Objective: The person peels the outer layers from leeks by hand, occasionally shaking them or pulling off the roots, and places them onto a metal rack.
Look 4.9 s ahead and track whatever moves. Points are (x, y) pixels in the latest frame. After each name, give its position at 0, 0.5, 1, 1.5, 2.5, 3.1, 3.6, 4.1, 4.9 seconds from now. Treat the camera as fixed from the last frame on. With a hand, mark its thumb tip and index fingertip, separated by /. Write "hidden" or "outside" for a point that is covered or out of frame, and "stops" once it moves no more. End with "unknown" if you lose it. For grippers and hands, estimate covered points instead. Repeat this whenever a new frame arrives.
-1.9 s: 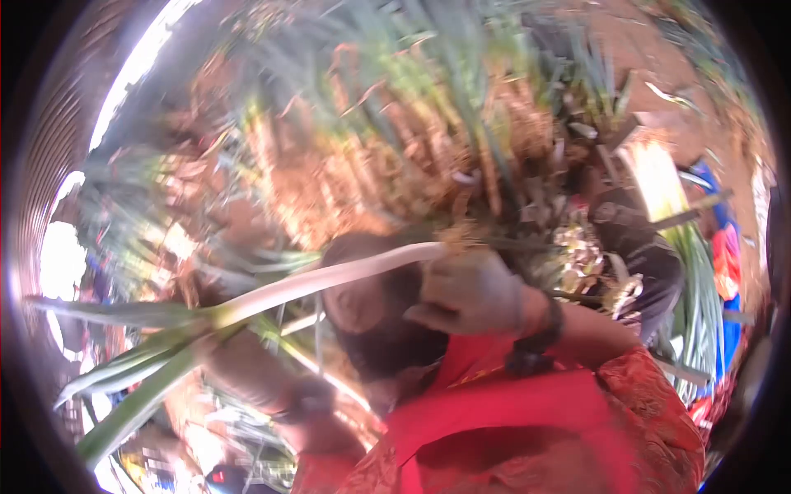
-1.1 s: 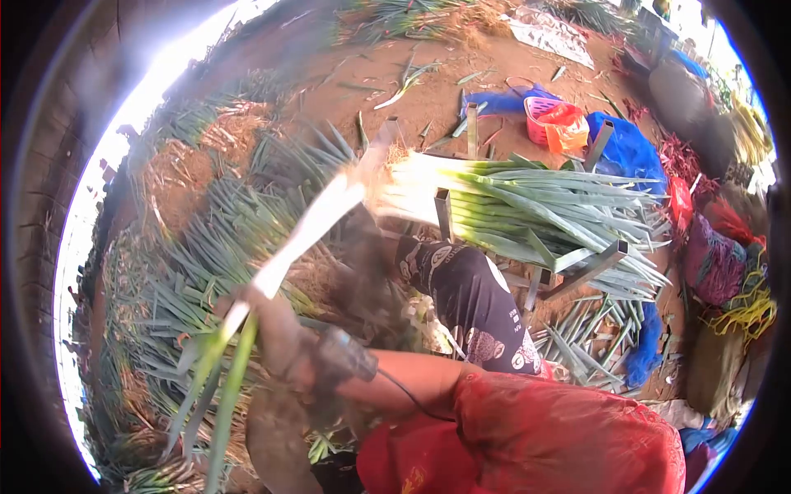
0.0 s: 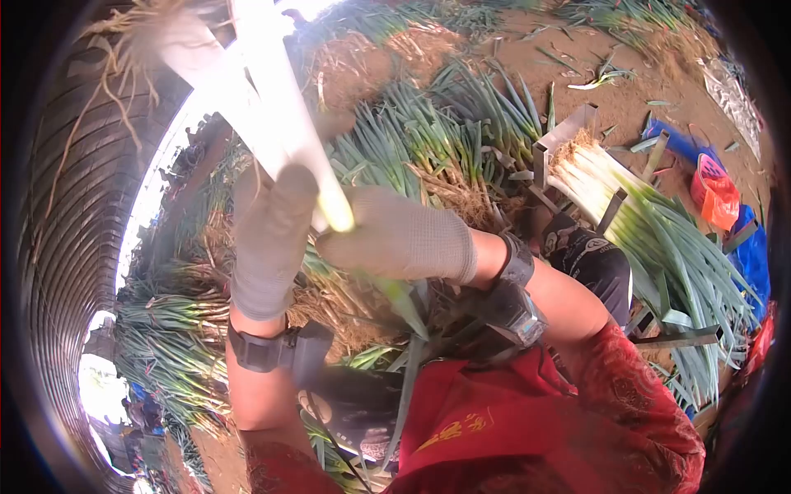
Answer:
pair of peeled leeks: (324, 207) (298, 236) (663, 56) (670, 185) (666, 183) (663, 186) (654, 180) (639, 177) hidden
left hand: (311, 148)/(334, 139) (85, 150)/(103, 120) (483, 32)/(517, 38) (624, 143)/(628, 151) (598, 146)/(600, 151) (603, 140)/(603, 150) (602, 142)/(601, 151) (611, 144)/(611, 149) (322, 253)/(338, 241)
right hand: (317, 246)/(305, 220) (329, 270)/(323, 227) (726, 81)/(721, 62) (695, 205)/(694, 197) (693, 192)/(686, 171) (678, 198)/(677, 180) (667, 184)/(670, 174) (653, 189)/(659, 190) (537, 211)/(531, 187)

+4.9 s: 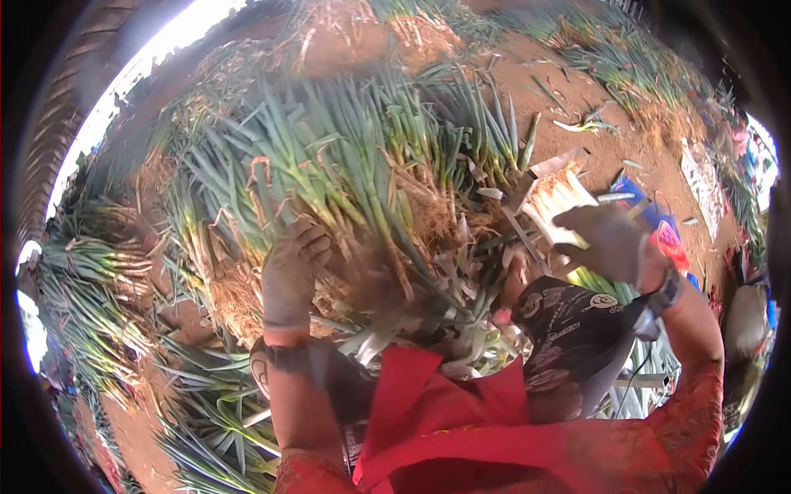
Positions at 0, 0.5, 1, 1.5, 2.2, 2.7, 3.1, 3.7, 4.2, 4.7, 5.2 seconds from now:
leek with green leaves: (398, 216) (378, 215) (359, 202) (348, 285) (340, 304) (337, 314) (276, 353) (220, 383) (231, 363) (227, 339) (287, 328)
leek with green leaves: hidden hidden hidden hidden hidden hidden (337, 225) (337, 225) (337, 225) (326, 207) (312, 304)
left hand: (288, 235)/(308, 222) (263, 269)/(279, 262) (304, 266)/(318, 258) (371, 298)/(367, 281) (371, 316)/(380, 302) (337, 311)/(379, 309) (231, 331)/(256, 344) (175, 373)/(191, 367) (220, 351)/(228, 351) (243, 339)/(250, 336) (329, 314)/(314, 297)
right hand: (562, 249)/(560, 223) (382, 241)/(397, 240) (396, 262)/(409, 263) (386, 313)/(393, 300) (454, 325)/(463, 311) (420, 353)/(416, 361) (427, 388)/(428, 401) (516, 357)/(526, 356) (351, 294)/(355, 283) (334, 222)/(339, 222) (383, 366)/(388, 334)

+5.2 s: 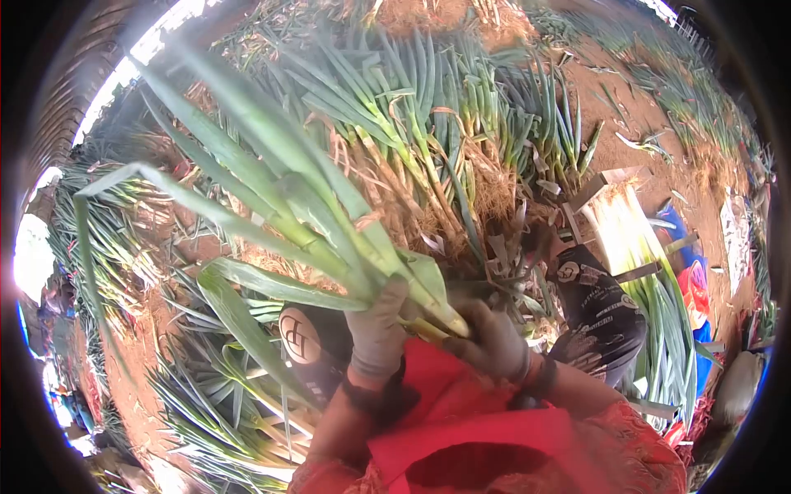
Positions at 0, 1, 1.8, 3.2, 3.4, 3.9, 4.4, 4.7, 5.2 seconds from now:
leek with green leaves: (358, 287) (361, 284) (346, 306) (384, 301) (385, 309) (390, 315) (393, 308) (400, 298) (417, 302)
leek with green leaves: (389, 262) (405, 265) (440, 245) (420, 313) (416, 317) (422, 323) (432, 315) (440, 298) (454, 297)
left hand: (407, 277)/(389, 254) (397, 269)/(398, 268) (380, 296)/(383, 294) (418, 308)/(420, 291) (415, 324)/(427, 307) (432, 337)/(438, 315) (435, 308)/(431, 297) (437, 287)/(422, 274) (462, 304)/(455, 293)
right hand: (446, 345)/(457, 310) (450, 315)/(452, 324) (484, 292)/(472, 299) (461, 351)/(458, 328) (444, 346)/(436, 342) (450, 366)/(449, 372) (518, 335)/(521, 326) (472, 340)/(467, 330) (505, 368)/(505, 365)

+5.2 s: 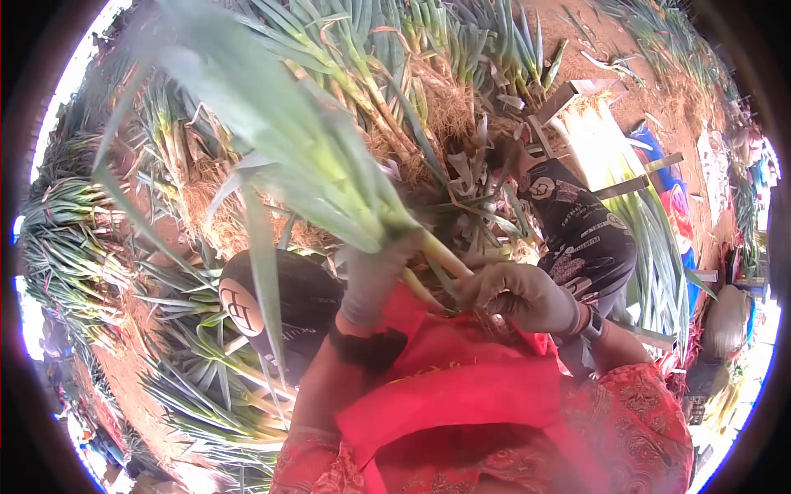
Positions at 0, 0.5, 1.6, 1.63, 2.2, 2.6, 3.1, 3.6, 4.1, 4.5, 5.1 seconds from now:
leek with green leaves: (365, 237) (382, 239) (193, 238) (195, 235) (453, 104) (352, 139) (328, 179) (455, 43) hidden hidden (640, 189)
leek with green leaves: (402, 225) (414, 230) (170, 216) (174, 210) (454, 86) (370, 129) (362, 157) hidden hidden hidden (646, 185)
left hand: (419, 232)/(410, 220) (430, 237)/(425, 222) (155, 227)/(166, 202) (157, 223)/(168, 197) (428, 191)/(411, 161) (447, 120)/(411, 55) unknown
right hand: (483, 306)/(482, 303) (489, 282)/(478, 268) (508, 279)/(507, 251) (504, 285)/(501, 255) (446, 93)/(414, 67) (367, 192)/(355, 122) (403, 297)/(388, 172) (590, 189)/(639, 63) unknown

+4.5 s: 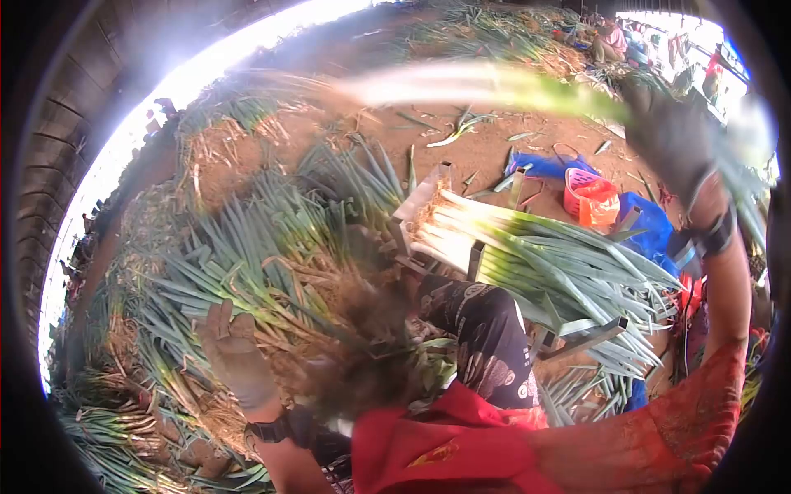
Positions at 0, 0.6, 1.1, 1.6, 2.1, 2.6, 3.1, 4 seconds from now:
leek with green leaves: (562, 101) (518, 227) (515, 227) (511, 218) hidden hidden hidden hidden
leek with green leaves: (562, 89) (520, 218) (515, 219) (513, 210) hidden hidden hidden hidden
leek with long pointed leaf: hidden hidden hidden hidden hidden (269, 303) (274, 307) (250, 355)
left hand: (202, 337)/(210, 307) (247, 346)/(250, 327) (279, 336)/(278, 327) (237, 375)/(241, 365) (242, 386)/(244, 382) (256, 392)/(253, 378) (250, 391)/(255, 382) (292, 387)/(296, 376)
right hand: (641, 116)/(633, 93) (541, 241)/(543, 234) (525, 241)/(532, 231) (528, 214)/(527, 201) (415, 317)/(408, 297) (311, 338)/(308, 330) (300, 338)/(290, 328) (325, 397)/(312, 374)

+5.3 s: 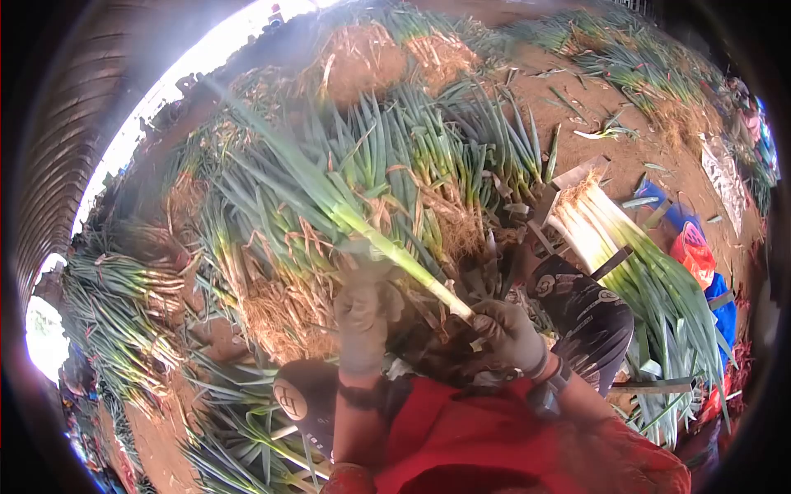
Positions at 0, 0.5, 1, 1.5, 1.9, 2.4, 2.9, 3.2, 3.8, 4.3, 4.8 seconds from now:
leek with long pointed leaf: (361, 227) (349, 288) (354, 298) (356, 299) (363, 299) (353, 305) (343, 317) (355, 310) (354, 319) (350, 310) (335, 310)
left hand: (387, 289)/(396, 284) (363, 295)/(367, 286) (379, 303)/(377, 296) (380, 309)/(379, 302) (383, 312)/(379, 308) (373, 318)/(371, 318) (352, 327)/(349, 315) (376, 326)/(371, 318) (360, 327)/(365, 317) (360, 312)/(367, 299) (353, 308)/(359, 301)
right hand: (472, 321)/(468, 322) (450, 326)/(451, 312) (412, 311)/(412, 299) (426, 313)/(413, 305) (426, 316)/(416, 312) (422, 315)/(416, 311) (486, 302)/(489, 298) (399, 333)/(403, 326) (419, 396)/(426, 400) (406, 359)/(394, 320) (435, 340)/(419, 334)

